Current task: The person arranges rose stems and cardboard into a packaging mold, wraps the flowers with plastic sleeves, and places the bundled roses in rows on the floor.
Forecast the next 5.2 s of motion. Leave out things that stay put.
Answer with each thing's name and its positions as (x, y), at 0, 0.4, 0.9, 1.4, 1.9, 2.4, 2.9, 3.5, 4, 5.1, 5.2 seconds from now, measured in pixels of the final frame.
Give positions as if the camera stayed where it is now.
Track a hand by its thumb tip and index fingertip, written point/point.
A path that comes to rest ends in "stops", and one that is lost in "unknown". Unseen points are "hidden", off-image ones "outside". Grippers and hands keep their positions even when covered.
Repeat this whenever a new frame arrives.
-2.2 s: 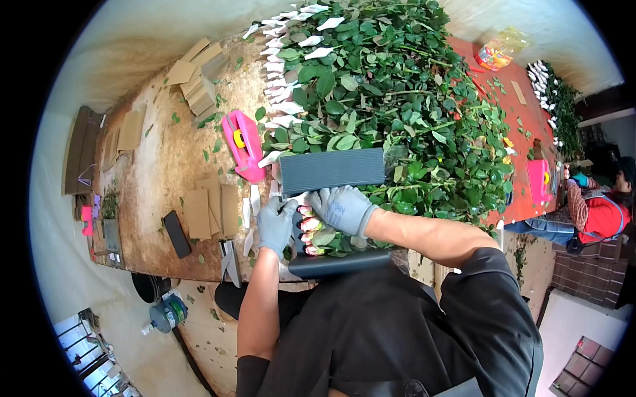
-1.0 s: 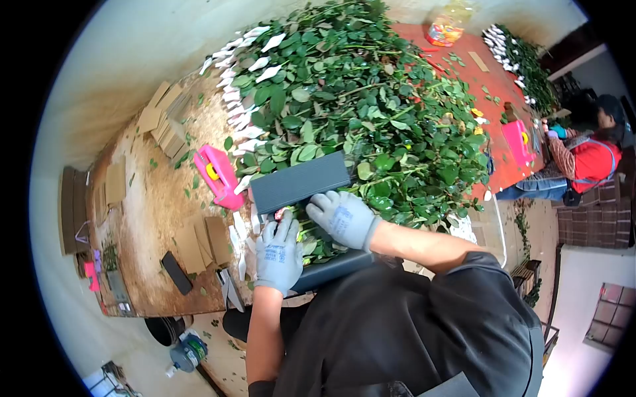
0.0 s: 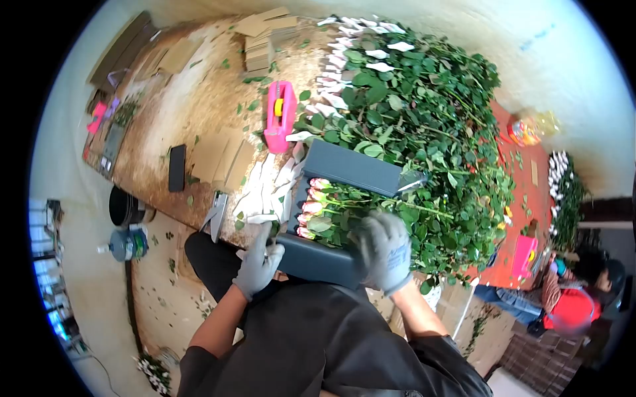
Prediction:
dark corrugated wrapping sheet: (336, 223) (324, 231) (340, 207) stops
bunch of white bud sleeves: (266, 189) (266, 189) (266, 189) (266, 189) (264, 186) (271, 172) (269, 174) (255, 214) (253, 210) (208, 290) (208, 290)
left hand: (278, 248)/(269, 226) (272, 263)/(258, 225) (317, 234)/(325, 217) (315, 235)/(318, 223) (268, 216)/(278, 190) (274, 197)/(277, 187) (276, 178)/(261, 164) (264, 245)/(258, 234) (254, 217)/(245, 206) (210, 268)/(208, 255) (222, 236)/(216, 220)
right hand: (366, 234)/(368, 221) (325, 287)/(316, 258) (359, 187)/(360, 181) (326, 209)/(323, 186) stops

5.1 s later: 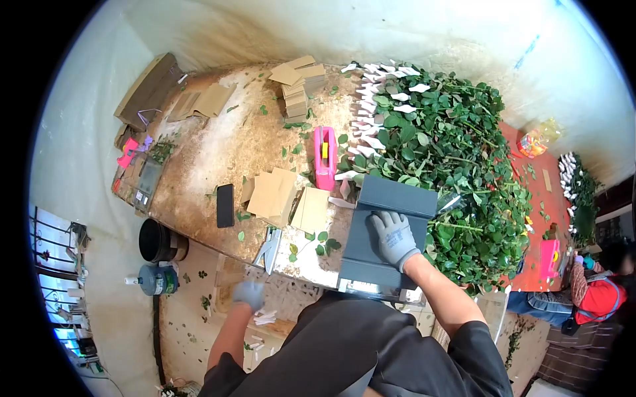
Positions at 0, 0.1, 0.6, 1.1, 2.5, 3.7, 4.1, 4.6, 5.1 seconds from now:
brown cardboard square: (311, 209) (311, 209) (317, 204) (317, 209) (377, 239) (381, 238) (379, 238) stops
left hand: (263, 299)/(261, 287) (280, 266)/(273, 252) (327, 225)/(309, 203) (315, 230)/(309, 198) (374, 244)/(375, 232) (363, 216)/(365, 212) (373, 200)/(377, 193) (375, 268)/(377, 250) (368, 269)/(369, 251)
right hand: (382, 234)/(374, 218) (381, 234)/(373, 218) (381, 235)/(372, 218) (380, 234)/(372, 217) (384, 236)/(385, 232) (385, 230)/(393, 234) (386, 228)/(392, 235) (385, 227)/(392, 231) (385, 227)/(394, 226)

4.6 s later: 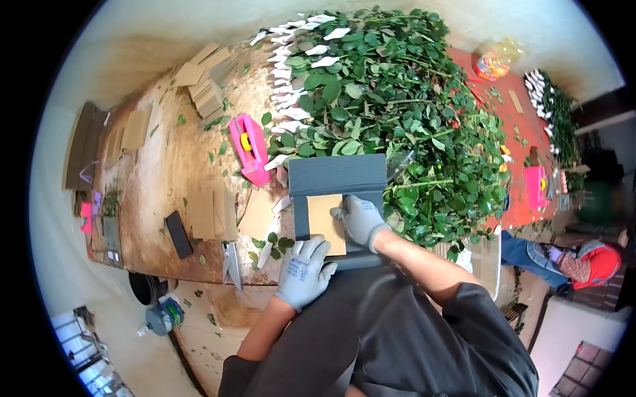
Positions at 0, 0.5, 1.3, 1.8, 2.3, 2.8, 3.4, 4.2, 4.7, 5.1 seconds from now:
leafy rose stem: hidden hidden (380, 140) (406, 144) (453, 60) (420, 220) (397, 221) (390, 236) (392, 236) (390, 243)
white bud sleeve: hidden hidden hidden hidden (305, 60) (325, 210) (319, 215) (319, 255) (291, 250) (274, 267)
left hand: (331, 266)/(327, 247) (326, 265)/(321, 246) (332, 263)/(332, 245) (333, 263)/(337, 244) (329, 263)/(338, 245) (325, 264)/(328, 256) (328, 261)/(330, 250) (308, 254)/(302, 250) (275, 250)/(271, 248) (327, 270)/(331, 255)
right hand: (332, 211)/(344, 210) (332, 211)/(344, 204) (332, 218)/(332, 202) (388, 151)/(385, 146) (437, 65)/(433, 58) (419, 227)/(415, 220) (341, 226)/(337, 210) (340, 249)/(328, 242) (342, 245)/(326, 237) (337, 254)/(326, 243)

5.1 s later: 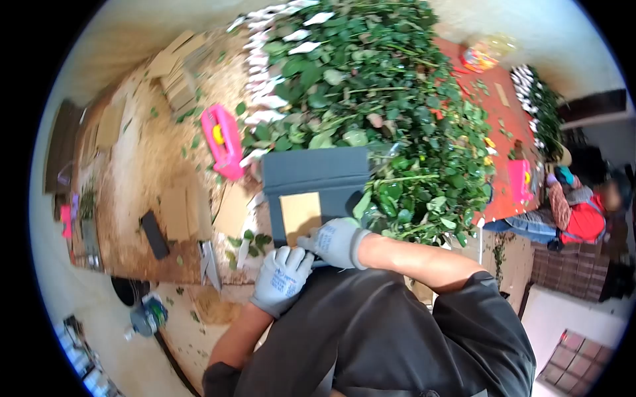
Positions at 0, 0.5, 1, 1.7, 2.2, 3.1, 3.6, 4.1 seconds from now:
leafy rose stem: (333, 121) (358, 115) (371, 59) outside (381, 219) (371, 222) (372, 225) (375, 227)
white bud sleeve: hidden (274, 112) (254, 39) (261, 144) (277, 231) (286, 238) (291, 238) (230, 231)
left hand: (306, 272)/(310, 256) (304, 263)/(309, 253) (302, 264)/(308, 253) (304, 263)/(308, 252) (305, 263)/(305, 259) (304, 261)/(304, 255) (278, 245)/(280, 236) (240, 249)/(235, 245)
right hand: (316, 254)/(304, 242) (323, 122)/(318, 110) (351, 53)/(351, 53) outside (384, 228)/(377, 216) (312, 239)/(305, 233) (316, 235)/(300, 223) (314, 239)/(303, 231)

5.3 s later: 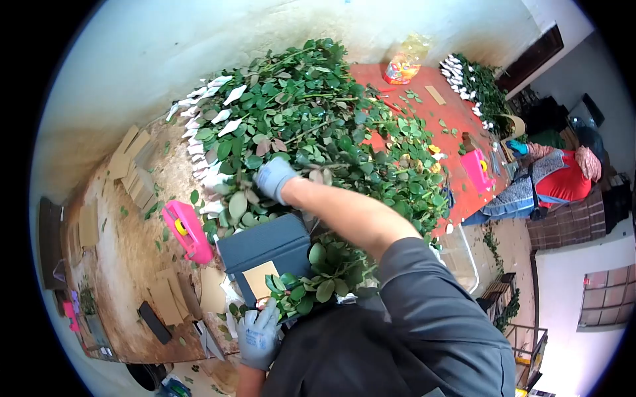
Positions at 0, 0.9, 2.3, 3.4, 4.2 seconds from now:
leafy rose stem: (290, 182) (330, 263) (327, 263) (332, 261) (329, 270)
leafy rose stem: hidden hidden hidden (281, 193) (297, 186)
white bud sleeve: (216, 181) (254, 291) (255, 294) (227, 288) hidden
left hand: (275, 324)/(276, 310) (273, 328)/(275, 315) (249, 299)/(246, 295) (277, 327)/(273, 303) (276, 328)/(271, 301)
right hand: (264, 182)/(266, 183) (322, 276)/(314, 270) (275, 288)/(269, 281) (287, 299)/(270, 287) (273, 184)/(273, 184)

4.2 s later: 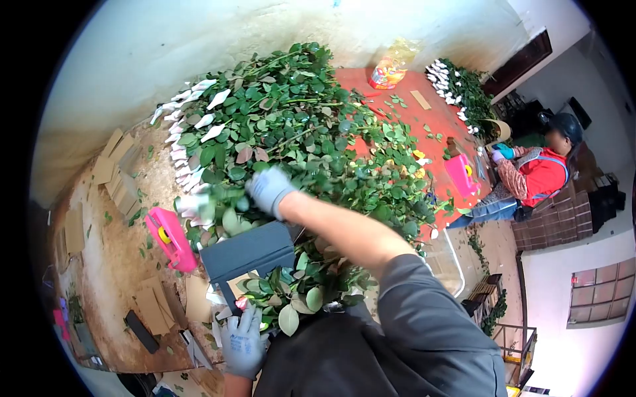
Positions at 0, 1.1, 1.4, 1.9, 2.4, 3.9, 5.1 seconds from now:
leafy rose stem: (280, 194) (309, 277) (308, 267) (314, 263) (303, 263) (305, 270) hidden
leafy rose stem: hidden hidden hidden (270, 169) (270, 169) (284, 163) (319, 228)
white bud sleeve: (190, 204) (232, 293) (236, 293) (234, 293) (196, 304) hidden hidden
left hand: (262, 337)/(257, 311) (264, 335)/(256, 314) (261, 335)/(256, 315) (226, 301)/(225, 298) (189, 318)/(186, 315) (259, 316)/(256, 307) (258, 320)/(255, 314)
right hand: (255, 192)/(256, 191) (267, 300)/(254, 283) (258, 290)/(247, 282) (260, 290)/(248, 280) (263, 295)/(248, 281) (261, 170)/(261, 168) (309, 244)/(306, 234)

